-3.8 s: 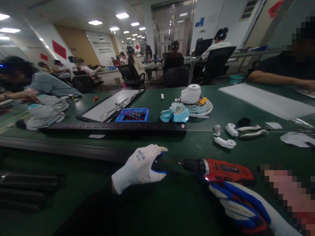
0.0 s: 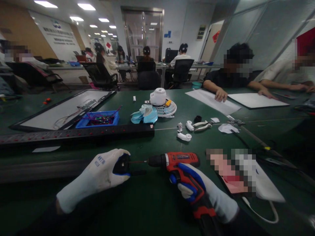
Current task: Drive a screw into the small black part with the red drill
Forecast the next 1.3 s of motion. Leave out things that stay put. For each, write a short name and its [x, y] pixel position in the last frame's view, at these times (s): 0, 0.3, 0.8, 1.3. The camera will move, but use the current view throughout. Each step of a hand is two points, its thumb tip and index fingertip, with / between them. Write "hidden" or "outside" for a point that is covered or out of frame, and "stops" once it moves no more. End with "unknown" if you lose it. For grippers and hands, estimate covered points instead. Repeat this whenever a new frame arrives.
right hand: [180, 178]/[175, 173] [181, 167]/[173, 180] [181, 165]/[174, 176] [178, 169]/[179, 176]

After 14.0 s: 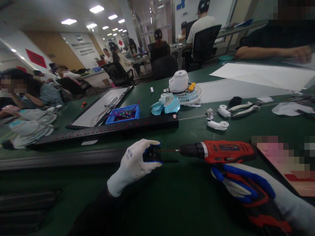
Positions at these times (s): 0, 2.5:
right hand: [227, 167]/[224, 170] [214, 155]/[207, 159]

